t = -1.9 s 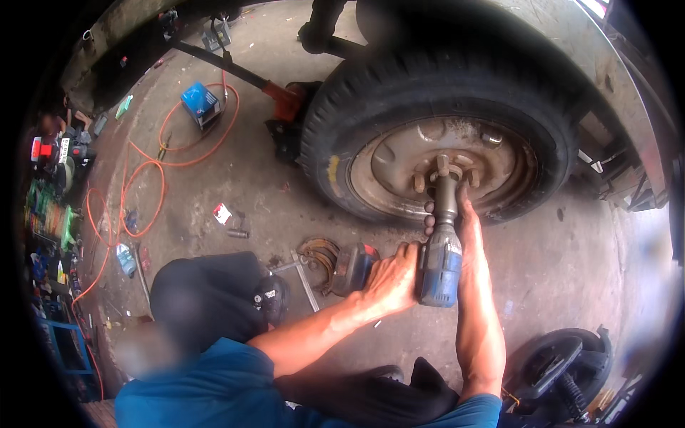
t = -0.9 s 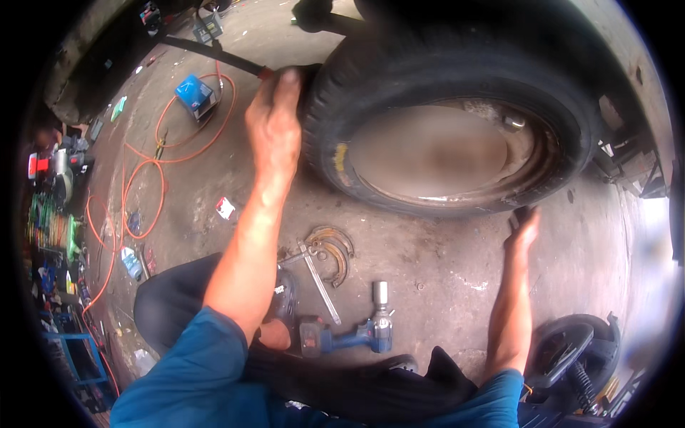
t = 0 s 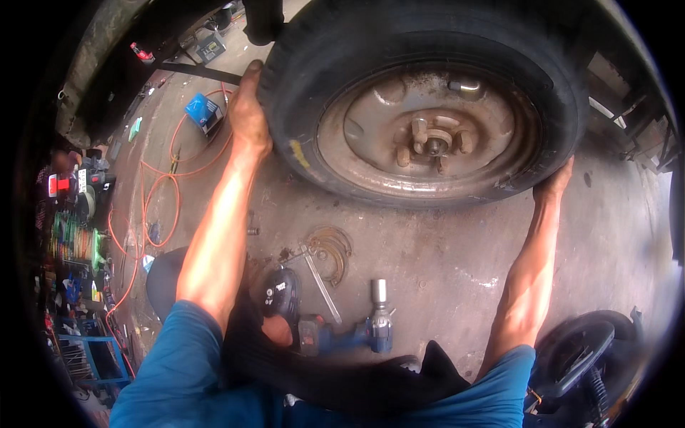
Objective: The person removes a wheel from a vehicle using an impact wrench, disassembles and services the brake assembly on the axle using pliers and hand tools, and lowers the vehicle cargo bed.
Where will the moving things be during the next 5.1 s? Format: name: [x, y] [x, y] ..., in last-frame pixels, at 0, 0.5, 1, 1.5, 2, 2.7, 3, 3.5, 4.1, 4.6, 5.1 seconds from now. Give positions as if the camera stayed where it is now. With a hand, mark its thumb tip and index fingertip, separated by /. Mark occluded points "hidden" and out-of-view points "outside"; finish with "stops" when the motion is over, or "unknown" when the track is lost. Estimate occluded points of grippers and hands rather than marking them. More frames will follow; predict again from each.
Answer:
wheel with black tire and rusty rim: [428, 128] [426, 133] [426, 134] [434, 134] [423, 130] [419, 125] [413, 129] [417, 125] [417, 127] [416, 138] [483, 256]
left hand: [250, 65]/[277, 64] [254, 72]/[278, 70] [250, 83]/[270, 76] [251, 85]/[270, 80] [236, 96]/[258, 86] [249, 86]/[275, 82] [245, 135]/[262, 121] [222, 63]/[254, 57] [251, 152]/[264, 136] [307, 196]/[320, 191] [359, 225]/[375, 222]
right hand: [568, 146]/[555, 132] [568, 154]/[554, 140] [565, 157]/[550, 141] [566, 156]/[549, 142] [559, 148]/[545, 134] [546, 156]/[534, 147] [571, 136]/[557, 129] [531, 176]/[520, 166] [603, 117]/[592, 104] [605, 68]/[580, 61] [636, 222]/[616, 205]

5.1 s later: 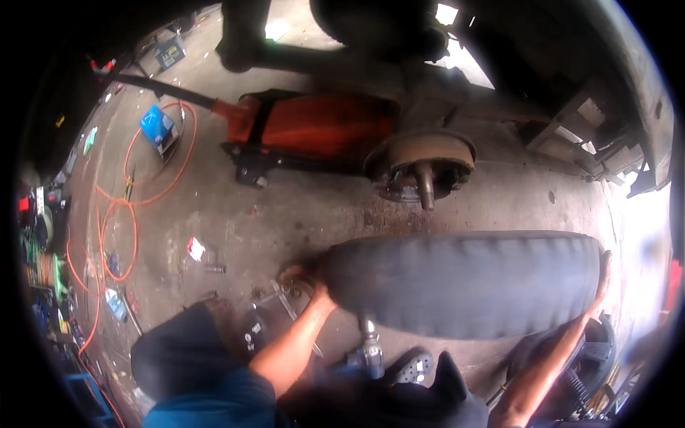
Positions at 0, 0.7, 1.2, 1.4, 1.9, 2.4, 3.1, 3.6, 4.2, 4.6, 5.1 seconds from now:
blue cordless impact wrench: [367, 355] [367, 355] [367, 355] [367, 355] [367, 355] [367, 355] [367, 355] [355, 365] [357, 358] [347, 341] [339, 330]
wheel with black tire and rusty rim: [466, 285] [550, 314] [541, 320] [552, 328] [548, 328] [525, 327] [471, 322] stops
rusty curved brake shoes: [296, 278] [296, 278] [296, 278] [296, 278] [296, 278] [296, 278] [307, 284] [170, 246] [154, 249] stops
left hand: [338, 259]/[352, 252] [496, 347]/[531, 285] [498, 357]/[505, 336] [478, 340]/[481, 325] [429, 327]/[426, 318] [284, 323]/[284, 315] [294, 280]/[310, 262] [186, 275]/[169, 264] [258, 310]/[256, 301] [232, 304]/[233, 297] [240, 300]/[237, 291]
right hand: [609, 255]/[590, 238] [621, 333]/[621, 323] [608, 355]/[614, 354] [610, 367]/[614, 367] [604, 376]/[605, 372] [601, 315]/[613, 298] [360, 322]/[365, 302] [356, 381]/[354, 365] [356, 375]/[347, 363] [344, 360]/[343, 343] [343, 342]/[343, 330]

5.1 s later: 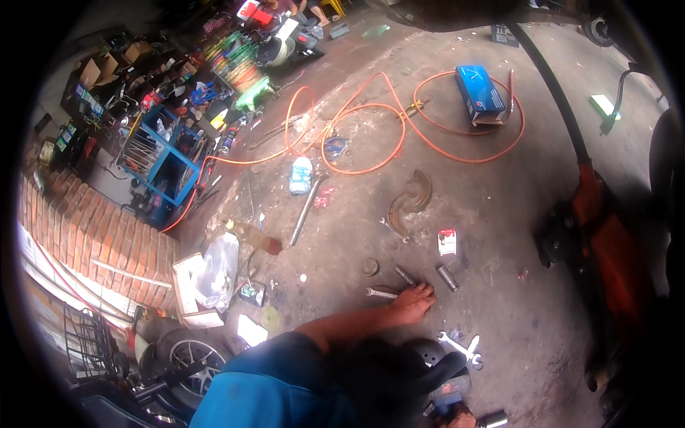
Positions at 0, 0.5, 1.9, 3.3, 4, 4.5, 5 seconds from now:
left hand: [425, 309]/[432, 300] [426, 310]/[432, 300] [486, 322]/[490, 316] [501, 319]/[501, 314] [493, 314]/[496, 310] stops
right hand: [442, 415]/[452, 408] [438, 416]/[451, 407] [539, 391]/[549, 387] [549, 403]/[553, 405] stops

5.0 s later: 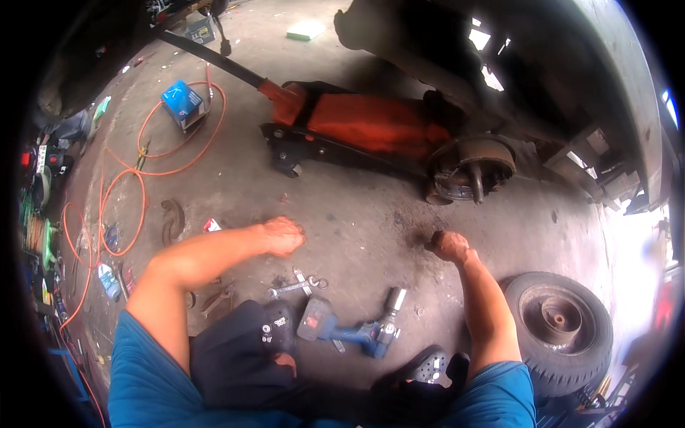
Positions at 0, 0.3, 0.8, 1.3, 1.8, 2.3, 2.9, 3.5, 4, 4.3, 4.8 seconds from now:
right hand: [429, 246]/[436, 244] [430, 243]/[438, 241] [484, 201]/[460, 212] [491, 181]/[472, 198] [488, 176]/[472, 195] [485, 178]/[469, 195] [487, 168]/[466, 175] [486, 166]/[465, 168] [490, 178]/[468, 177] [488, 171]/[466, 171] [490, 181]/[470, 180]

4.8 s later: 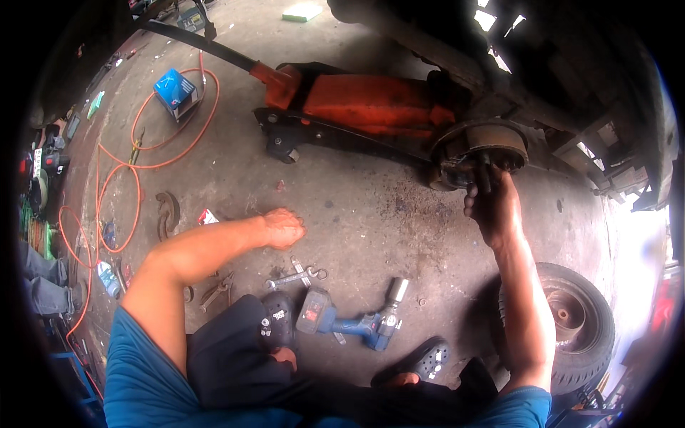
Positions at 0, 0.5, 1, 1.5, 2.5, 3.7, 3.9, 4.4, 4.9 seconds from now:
small dark metal ring: hidden [410, 251] [359, 268] [358, 265] [356, 277] stops
right hand: [497, 168]/[475, 166] [406, 257]/[407, 254] [362, 280]/[362, 271] [357, 279]/[369, 259] [508, 163]/[484, 174] [493, 158]/[486, 184] [483, 154]/[478, 169] [477, 157]/[481, 171] [474, 163]/[478, 170]

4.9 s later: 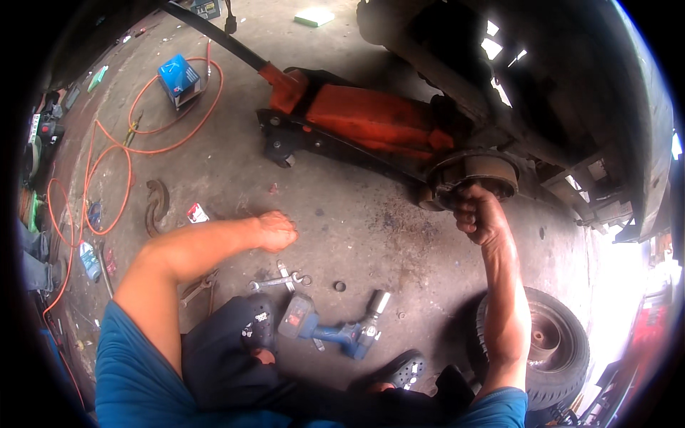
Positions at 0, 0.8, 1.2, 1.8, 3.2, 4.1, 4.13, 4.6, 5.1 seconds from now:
rusty long-nose pliers: [205, 286] [205, 286] [205, 286] [205, 286] [205, 286] [205, 286] [205, 286] [209, 277] [435, 256]
left hand: [281, 241]/[283, 237] [280, 242]/[282, 237] [280, 241]/[282, 237] [280, 241]/[287, 236] [192, 301]/[183, 287] [215, 307]/[209, 300] [215, 308]/[208, 300] [215, 283]/[210, 287] [424, 297]/[409, 279]
right hand: [467, 188]/[470, 195] [471, 188]/[469, 193] [469, 184]/[470, 194] [438, 259]/[443, 253] [514, 221]/[516, 199] [471, 246]/[469, 247] [466, 246]/[463, 247] [365, 264]/[371, 256] [462, 218]/[429, 229]

